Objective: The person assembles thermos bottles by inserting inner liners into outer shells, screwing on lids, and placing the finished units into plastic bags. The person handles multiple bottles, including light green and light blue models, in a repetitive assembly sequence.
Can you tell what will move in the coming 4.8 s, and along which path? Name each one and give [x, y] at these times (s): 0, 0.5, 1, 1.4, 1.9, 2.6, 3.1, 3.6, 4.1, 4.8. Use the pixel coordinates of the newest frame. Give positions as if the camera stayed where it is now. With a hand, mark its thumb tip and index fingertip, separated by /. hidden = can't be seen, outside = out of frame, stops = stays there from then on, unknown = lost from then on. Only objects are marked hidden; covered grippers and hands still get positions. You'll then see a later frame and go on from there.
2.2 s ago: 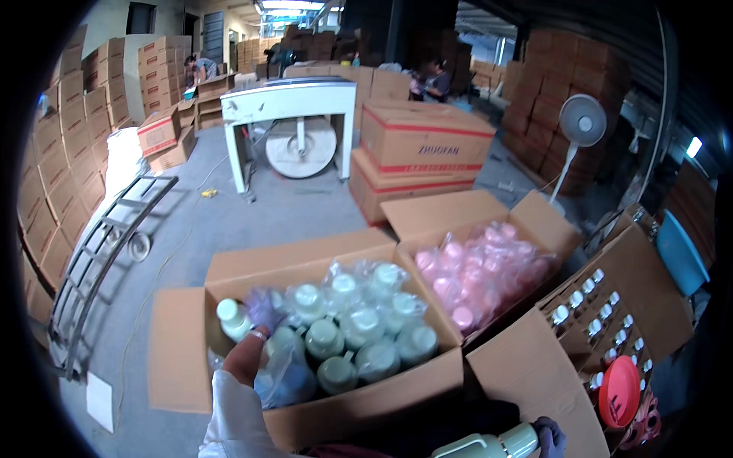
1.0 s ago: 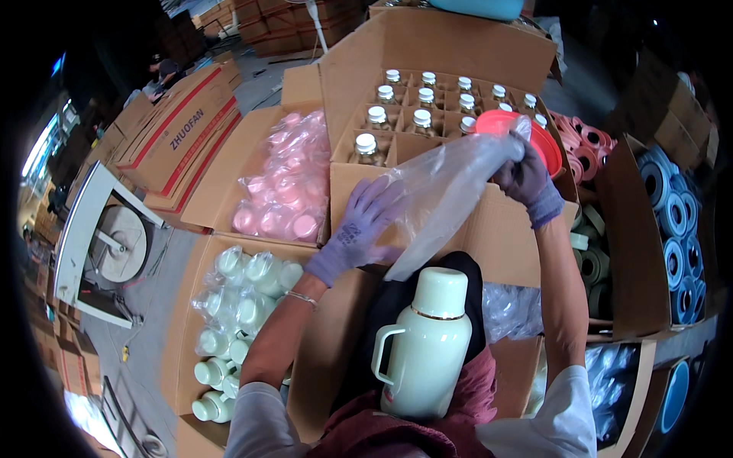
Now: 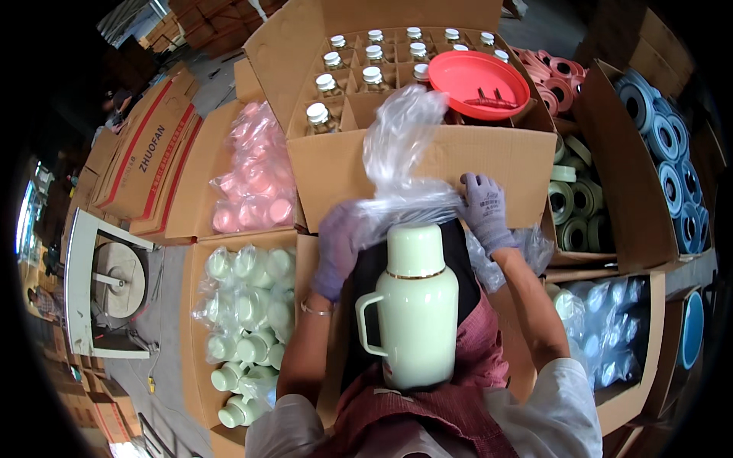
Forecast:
light green thermos: [417, 309] [417, 309] [417, 309] [405, 311] [386, 310] [588, 392] [561, 364] stops
clear plastic bag: [403, 166] [387, 274] [410, 255] [392, 296] [392, 315] [592, 388] [561, 365] stops
light blue thermos shell: hidden [546, 390] [546, 390] [546, 390] [534, 390] [678, 371] [556, 239] [384, 211] [387, 288] [387, 290]
light blue cup cap: hidden [548, 395] [548, 395] [548, 395] [536, 393] hidden [621, 262] [550, 164] [481, 85] [481, 85]
silver glass liner: hidden [431, 109] [431, 109] [431, 109] [431, 109] [431, 109] [431, 109] [431, 109] [405, 108] [349, 111]
left hand: [365, 216]/[364, 207] [346, 373]/[341, 368] [340, 334]/[338, 332] [340, 381]/[344, 379] [325, 291]/[335, 287] [569, 375]/[581, 376] [470, 194]/[495, 190] [309, 160]/[317, 159] [386, 260]/[406, 261] [318, 117]/[365, 104]
right hand: [459, 195]/[461, 185] [463, 332]/[468, 318] [454, 315]/[460, 304] [460, 384]/[457, 373] [552, 397]/[549, 397] unknown

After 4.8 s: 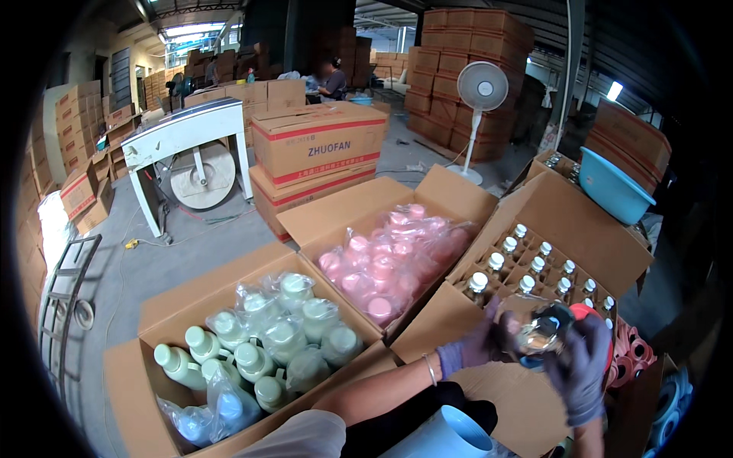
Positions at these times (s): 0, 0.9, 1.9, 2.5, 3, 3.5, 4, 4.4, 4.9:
light blue thermos shell: [447, 439] [404, 440] [485, 411] [460, 434] outside stops
silver glass liner: [534, 329] outside [500, 417] [461, 379] [443, 443] [450, 446] stops
light blue screw-on base with black center: hidden hidden hidden hidden hidden hidden [611, 423] [549, 386] [568, 397]
left hand: [496, 298]/[526, 316] [355, 418]/[374, 396] [445, 418]/[450, 387] [457, 404]/[474, 383] [433, 446]/[431, 435] [444, 444]/[453, 444] [534, 396]/[545, 393] [528, 382]/[534, 365] [536, 431]/[563, 384]
right hand: [550, 358]/[566, 332] outside/[473, 446] [492, 432]/[527, 384] outside outside/[622, 455] unknown

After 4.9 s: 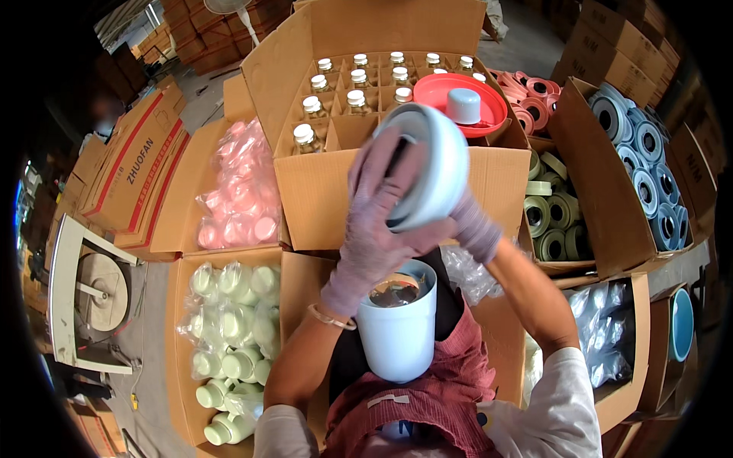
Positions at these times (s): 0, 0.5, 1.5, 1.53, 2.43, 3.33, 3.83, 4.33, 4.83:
light blue thermos shell: [397, 326] [397, 326] [391, 333] [395, 336] [425, 321] [443, 305] [432, 331] [428, 326] [420, 346]
light blue screw-on base with black center: [419, 166] [385, 189] [389, 280] [395, 286] [499, 316] [521, 301] [511, 323] [510, 308] [492, 346]
left hand: [448, 225]/[428, 154] [391, 201]/[387, 174] [372, 269]/[381, 244] [377, 268]/[386, 241] [393, 292]/[399, 280] [392, 281]/[394, 273] [391, 293]/[393, 296] [385, 299]/[386, 291] [377, 307]/[380, 305]
right hand: [398, 180]/[393, 148] [374, 208]/[386, 153] [413, 303]/[401, 269] [420, 318]/[408, 281] [488, 328]/[489, 278] [507, 314]/[508, 252] [492, 370]/[486, 305] [508, 329]/[490, 258] [482, 392]/[487, 306]

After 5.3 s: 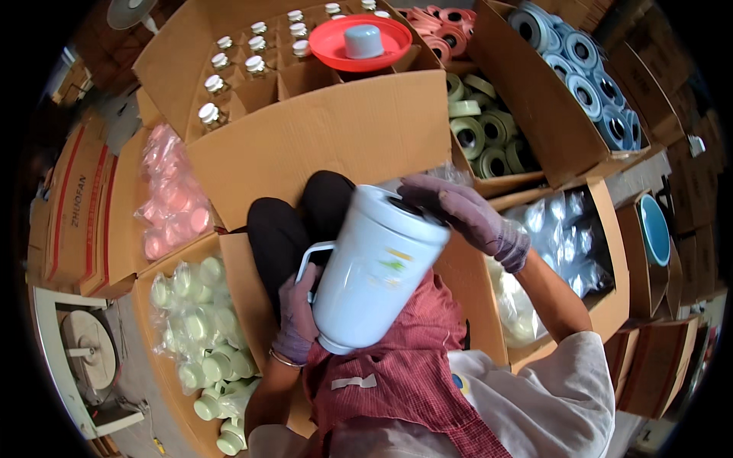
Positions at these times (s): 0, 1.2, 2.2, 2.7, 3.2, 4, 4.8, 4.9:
light blue thermos shell: [372, 275] [339, 269] [348, 309] [342, 272] [345, 284] [352, 283] [343, 280] [337, 277]
light blue screw-on base with black center: [403, 213] [336, 220] [343, 280] [332, 212] [339, 232] [336, 218] [326, 219] [327, 217]
left hand: [326, 277]/[326, 266] [318, 195]/[336, 195] [334, 274]/[326, 251] [310, 206]/[321, 195] [327, 239]/[331, 225] [335, 236]/[332, 221] [335, 227]/[338, 213] [306, 217]/[317, 199]
right hand: [440, 196]/[409, 181] [342, 190]/[344, 186] [320, 225]/[304, 222] [337, 179]/[327, 181] [326, 206]/[310, 203] [334, 184]/[310, 176] [342, 183]/[317, 182] [342, 205]/[328, 182]

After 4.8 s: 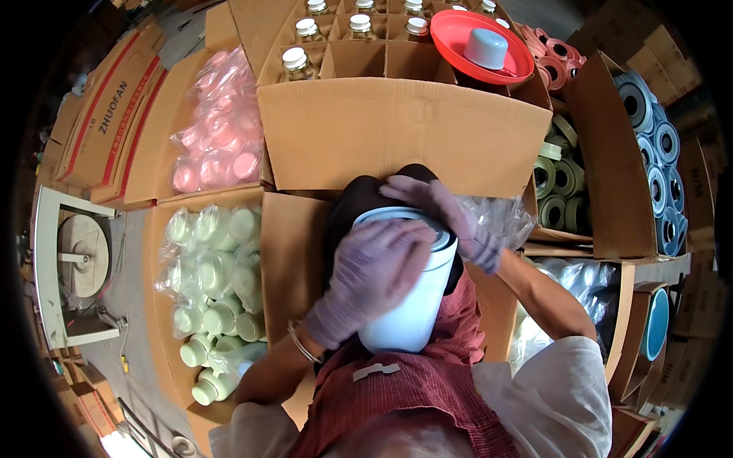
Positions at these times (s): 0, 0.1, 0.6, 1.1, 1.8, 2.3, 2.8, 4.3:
light blue thermos shell: [407, 300] [400, 295] [400, 291] [396, 359] [390, 336] [388, 327] [387, 326] [388, 231]
light blue screw-on base with black center: [407, 231] [409, 229] [419, 232] [415, 371] [444, 312] [440, 294] [429, 286] [400, 199]
left hand: [420, 248]/[426, 233] [390, 226]/[406, 209] [401, 216]/[416, 197] [404, 296]/[420, 287] [378, 344]/[379, 279] [382, 344]/[373, 288] [377, 341]/[361, 294] [384, 206]/[405, 186]
right hand: [433, 197]/[400, 182] [428, 222]/[413, 187] [445, 218]/[416, 168] [447, 430]/[396, 426] [458, 364]/[423, 304] [457, 357]/[424, 272] [428, 302]/[401, 244] [455, 248]/[402, 172]

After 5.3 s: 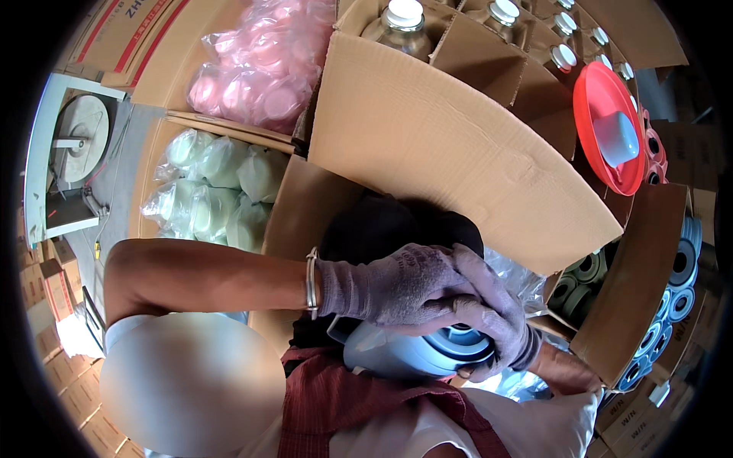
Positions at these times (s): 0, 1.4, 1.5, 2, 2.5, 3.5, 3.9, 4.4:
light blue thermos shell: [389, 349] [407, 343] [406, 343] [415, 343] [400, 376] [407, 358] [416, 370] [400, 377]
light blue screw-on base with black center: [456, 334] [459, 293] [454, 288] [468, 295] [450, 320] [451, 307] [477, 360] [452, 383]
left hand: [472, 320]/[483, 312] [455, 273]/[472, 272] [452, 288]/[471, 274] [447, 279]/[461, 278] [431, 331]/[447, 320] [392, 286]/[414, 259] [399, 364]/[410, 307] [392, 353]/[412, 326]
right hand: [456, 372]/[446, 311] [511, 280]/[480, 252] [501, 269]/[488, 241] [525, 269]/[483, 250] [470, 346]/[477, 320] [467, 348]/[481, 294] [463, 392]/[468, 346] [446, 395]/[444, 366]

